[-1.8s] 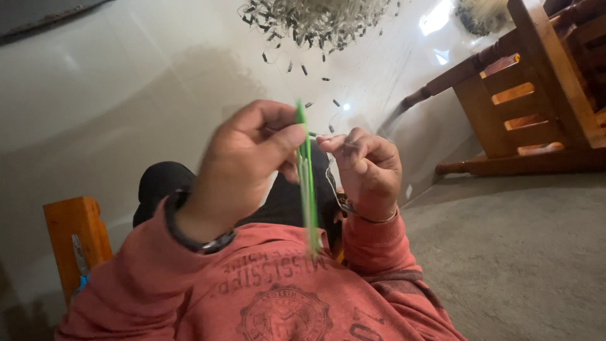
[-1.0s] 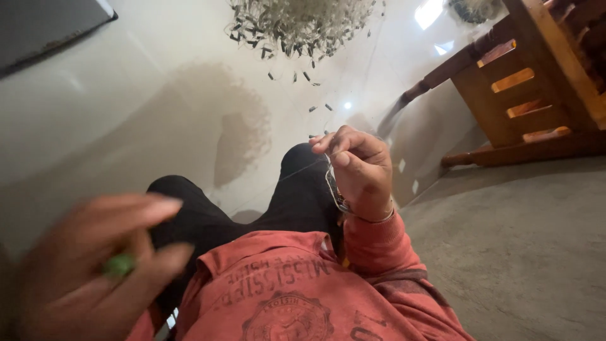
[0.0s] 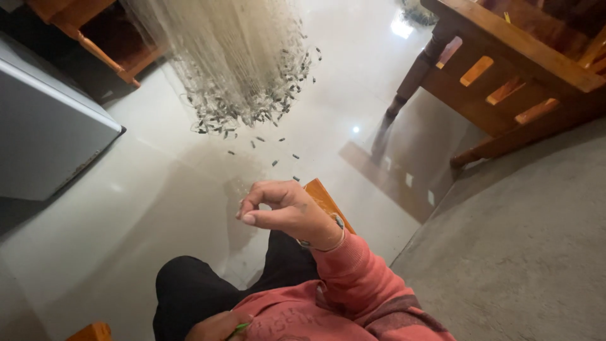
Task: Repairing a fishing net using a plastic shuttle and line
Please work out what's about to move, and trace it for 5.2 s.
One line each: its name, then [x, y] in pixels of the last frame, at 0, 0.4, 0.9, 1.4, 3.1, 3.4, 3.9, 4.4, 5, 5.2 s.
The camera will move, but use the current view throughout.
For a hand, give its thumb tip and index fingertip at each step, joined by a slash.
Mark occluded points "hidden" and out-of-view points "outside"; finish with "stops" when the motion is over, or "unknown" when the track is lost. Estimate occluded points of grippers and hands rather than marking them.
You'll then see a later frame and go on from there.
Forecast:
green plastic netting shuttle: [241, 328] [210, 317] [142, 323] outside hidden hidden hidden hidden hidden hidden
blue-handled scissors: outside outside outside outside outside outside outside outside [221, 240] [226, 234]
thin clear fishing line: hidden hidden [254, 226] [242, 245] [276, 239] [293, 278] [298, 280] [294, 279] [298, 285] [302, 282]
left hand: [245, 324]/[250, 320] [224, 312]/[231, 305] [120, 305]/[138, 304] outside outside outside outside outside [213, 247]/[208, 236] [218, 240]/[214, 231]
right hand: [244, 220]/[245, 219] [258, 202]/[260, 204] [276, 203]/[263, 199] [269, 234]/[252, 228] [272, 193]/[261, 209] [270, 192]/[266, 212] [279, 188]/[270, 208] [275, 189]/[265, 210] [276, 191]/[266, 205] [282, 188]/[267, 201]

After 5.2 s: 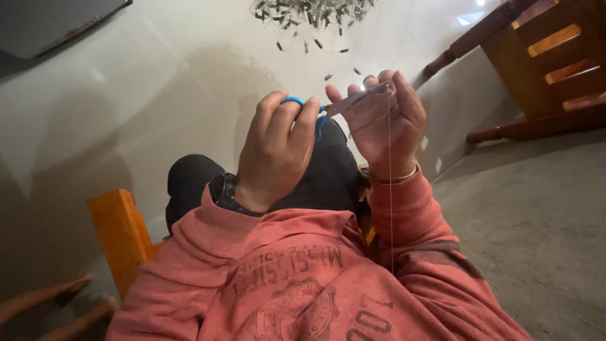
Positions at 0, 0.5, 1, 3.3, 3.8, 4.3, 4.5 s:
green plastic netting shuttle: hidden hidden hidden hidden hidden [105, 73] [95, 92]
blue-handled scissors: [325, 110] [327, 106] [227, 171] hidden hidden [101, 221] [101, 221]
left hand: [311, 115]/[315, 101] [308, 114]/[321, 97] [233, 181]/[229, 154] unknown
right hand: [398, 75]/[385, 83] [405, 77]/[393, 92] [408, 83]/[393, 96] [449, 89]/[341, 82] [379, 81]/[369, 88] [385, 84]/[375, 91] [382, 80]/[371, 90]

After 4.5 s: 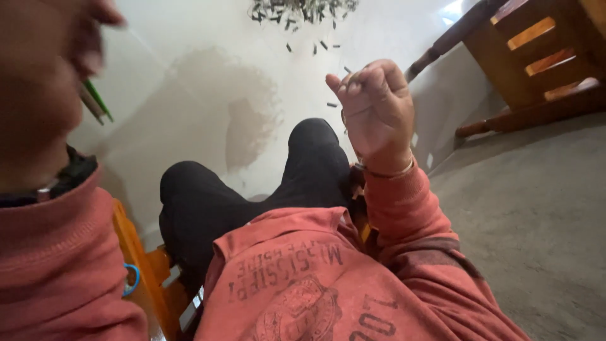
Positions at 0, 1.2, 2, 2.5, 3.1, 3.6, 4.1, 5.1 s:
green plastic netting shuttle: [93, 97] [327, 82] [348, 123] [352, 107] [366, 117] [357, 115] [337, 123] [286, 125]
thin clear fishing line: hidden [382, 110] [389, 125] hidden hidden hidden hidden [330, 109]
left hand: [80, 4]/[113, 22] [365, 84]/[360, 98] [375, 120]/[380, 127] [384, 104]/[359, 125] [366, 112]/[344, 128] [364, 116]/[347, 124] [352, 124]/[328, 139] [295, 138]/[299, 95]
right hand: [375, 72]/[365, 82] [436, 103]/[432, 102] [403, 119]/[405, 91] [383, 123]/[393, 97] [372, 126]/[387, 94] [353, 121]/[363, 97] [362, 128]/[362, 123] [374, 132]/[370, 134]

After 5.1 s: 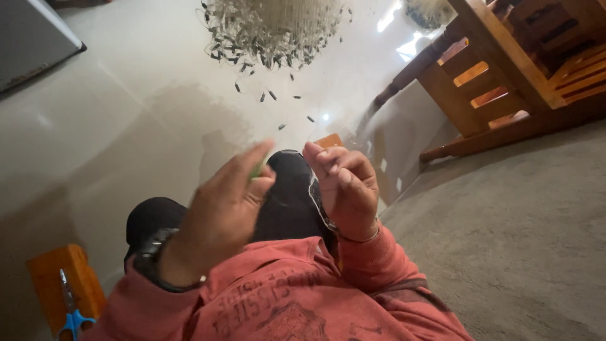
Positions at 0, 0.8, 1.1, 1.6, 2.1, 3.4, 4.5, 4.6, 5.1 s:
green plastic netting shuttle: [258, 170] [301, 165] [328, 154] [314, 276] [310, 258] [206, 214] [177, 244] [187, 262] [233, 304]
thin clear fishing line: [298, 154] hidden hidden [329, 179] [332, 178] [289, 173] [293, 170] [293, 178] [326, 203]
left hand: [267, 183]/[269, 143] [320, 172]/[308, 167] [364, 179]/[355, 168] [295, 304]/[299, 298] [321, 203]/[299, 197] [210, 207]/[212, 174] [180, 215]/[193, 212] [206, 224]/[200, 233] [278, 327]/[267, 317]
right hand: [340, 174]/[337, 176] [334, 182]/[326, 174] [330, 185]/[322, 151] [327, 161]/[324, 158] [346, 175]/[346, 177] [347, 162]/[342, 163] [348, 156]/[344, 158] [349, 155]/[346, 156] [341, 171]/[341, 174]

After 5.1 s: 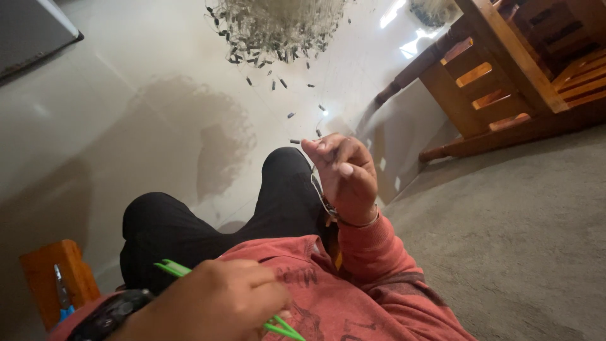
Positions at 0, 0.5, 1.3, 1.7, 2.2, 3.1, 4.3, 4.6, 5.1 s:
green plastic netting shuttle: [227, 298] [270, 277] [304, 246] [283, 156] [283, 161] [314, 248] [301, 258] [305, 236] [314, 195]
thin clear fishing line: [324, 199] [327, 202] [319, 184] [317, 159] [324, 160] [322, 176] [340, 183] [343, 184] [336, 182]
left hand: [273, 323]/[261, 313] [290, 288]/[310, 290] [298, 252]/[324, 237] [279, 167]/[292, 153] [314, 168]/[299, 157] [298, 234]/[311, 239] [326, 193]/[305, 191] [332, 186]/[312, 184] [319, 179]/[325, 170]
right hand: [340, 167]/[340, 170] [374, 149]/[330, 140] [327, 160]/[326, 165] [329, 165]/[330, 165] [325, 169]/[323, 166] [332, 155]/[333, 156] [350, 181]/[349, 183] [352, 186]/[350, 187] [350, 186]/[347, 186]

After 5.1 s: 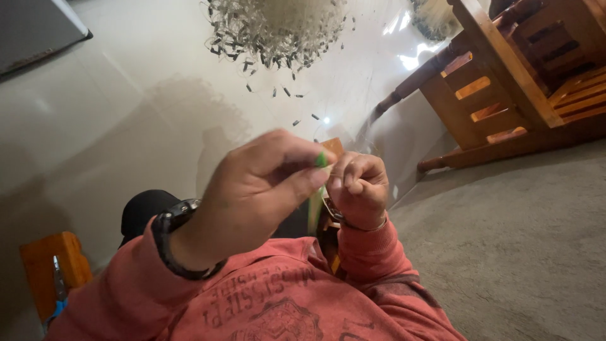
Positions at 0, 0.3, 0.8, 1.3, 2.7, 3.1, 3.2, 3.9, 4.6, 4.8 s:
green plastic netting shuttle: [316, 189] [250, 196] [162, 293] [234, 293] hidden hidden hidden hidden hidden hidden
blue-handled scissors: [60, 292] [60, 292] [60, 292] [60, 292] [60, 292] [60, 292] [63, 290] [75, 283] [282, 176] [290, 168]
thin clear fishing line: [337, 180] [324, 174] [297, 185] [320, 204] [328, 197] [328, 195] [328, 197] [321, 200] [336, 209] [336, 208]
left hand: [322, 174]/[328, 166] [232, 209]/[247, 190] [211, 262]/[219, 214] [268, 305]/[262, 308] unknown
right hand: [351, 186]/[348, 186] [343, 177]/[339, 176] [336, 174]/[335, 174] [332, 181]/[330, 182] [346, 160]/[342, 157] [342, 151]/[340, 148] [339, 149]/[339, 148] [331, 150]/[332, 147] [349, 148]/[348, 144] [349, 148]/[349, 144]

